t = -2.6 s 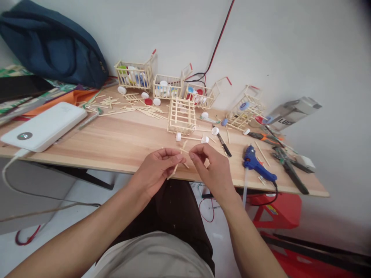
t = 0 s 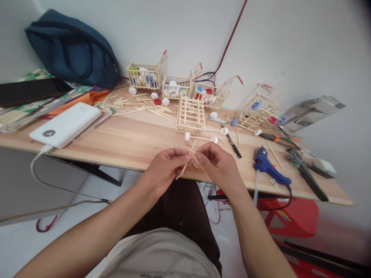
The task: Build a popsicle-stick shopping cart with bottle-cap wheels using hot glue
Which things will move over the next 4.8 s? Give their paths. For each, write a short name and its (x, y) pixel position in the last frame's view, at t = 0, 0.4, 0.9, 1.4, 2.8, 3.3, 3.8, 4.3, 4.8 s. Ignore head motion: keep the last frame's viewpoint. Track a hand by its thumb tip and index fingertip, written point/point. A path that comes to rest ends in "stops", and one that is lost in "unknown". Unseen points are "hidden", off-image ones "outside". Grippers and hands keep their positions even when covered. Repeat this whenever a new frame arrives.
left hand: (196, 158)/(189, 157) (196, 159)/(189, 158) (194, 152)/(188, 158) (191, 151)/(188, 159) (193, 161)/(182, 159) (194, 163)/(182, 160) (194, 163)/(181, 162) (193, 161)/(179, 159) (193, 163)/(185, 159)

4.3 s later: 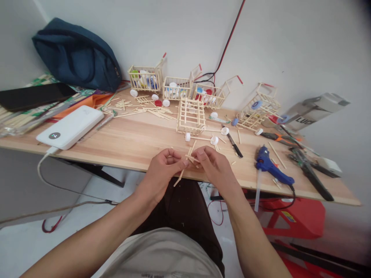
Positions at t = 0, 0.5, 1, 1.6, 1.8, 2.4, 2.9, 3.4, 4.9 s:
left hand: (193, 161)/(180, 159) (193, 163)/(186, 159) (188, 155)/(184, 161) (187, 160)/(177, 159) (185, 160)/(174, 159) stops
right hand: (198, 150)/(194, 159) (193, 159)/(196, 161) (193, 161)/(195, 162) stops

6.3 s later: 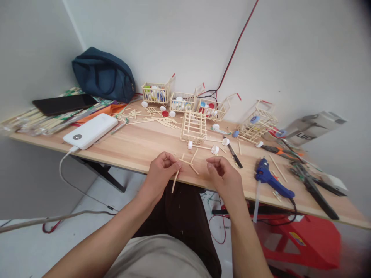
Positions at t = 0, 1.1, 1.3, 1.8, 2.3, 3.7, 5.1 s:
bent wooden stick with crossbar: (178, 170) (178, 163) (180, 162) (181, 161) (180, 162) (188, 165) (182, 163)
bent wooden stick: (192, 161) (192, 164) (190, 165) (190, 165) (194, 164) (201, 157) (201, 157)
left hand: (184, 163)/(174, 164) (183, 153)/(172, 155) (186, 153)/(174, 155) (187, 153)/(175, 155) (185, 154)/(174, 155) (182, 158)/(179, 152) (178, 157)/(186, 152)
right hand: (208, 165)/(207, 163) (195, 177)/(194, 179) (193, 179)/(191, 181) (192, 179)/(190, 183) (196, 176)/(195, 179) (190, 176)/(189, 184) (185, 175)/(186, 183)

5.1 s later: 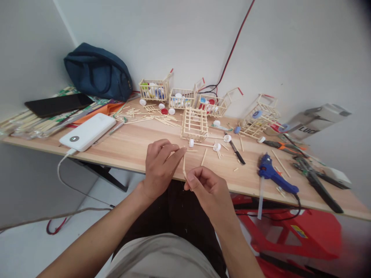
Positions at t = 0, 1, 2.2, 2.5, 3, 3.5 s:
bent wooden stick with crossbar: (184, 162) (181, 147) (184, 149) stops
left hand: (180, 156)/(188, 150) (188, 155)/(185, 158) (191, 161)/(189, 161) (192, 161)/(189, 162) stops
right hand: (188, 175)/(188, 183) (208, 154)/(205, 148) (191, 164)/(191, 170) (191, 164)/(193, 172) (199, 162)/(194, 164) (278, 178)/(277, 170)

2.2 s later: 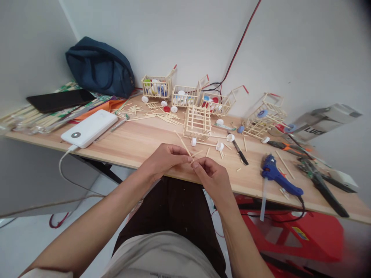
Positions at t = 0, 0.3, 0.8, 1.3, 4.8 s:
right hand: (193, 163)/(193, 169) (193, 164)/(195, 171) (202, 161)/(197, 163) (282, 180)/(281, 171) unknown

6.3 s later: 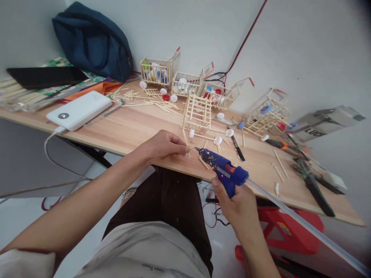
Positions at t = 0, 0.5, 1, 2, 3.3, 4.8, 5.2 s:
bent wooden stick with crossbar: (186, 142) (186, 142) (186, 142) (186, 143) (186, 142) (178, 140) (180, 141)
bent wooden stick: (200, 158) (200, 158) (200, 158) (200, 158) (200, 158) (210, 149) (217, 146)
blue hot glue gun: (226, 170) (226, 170) (226, 170) (268, 178) hidden (277, 168) (277, 168)
right hand: (214, 178)/(214, 175) (213, 179)/(213, 179) (215, 179)/(215, 180) (237, 187)/(228, 185) unknown

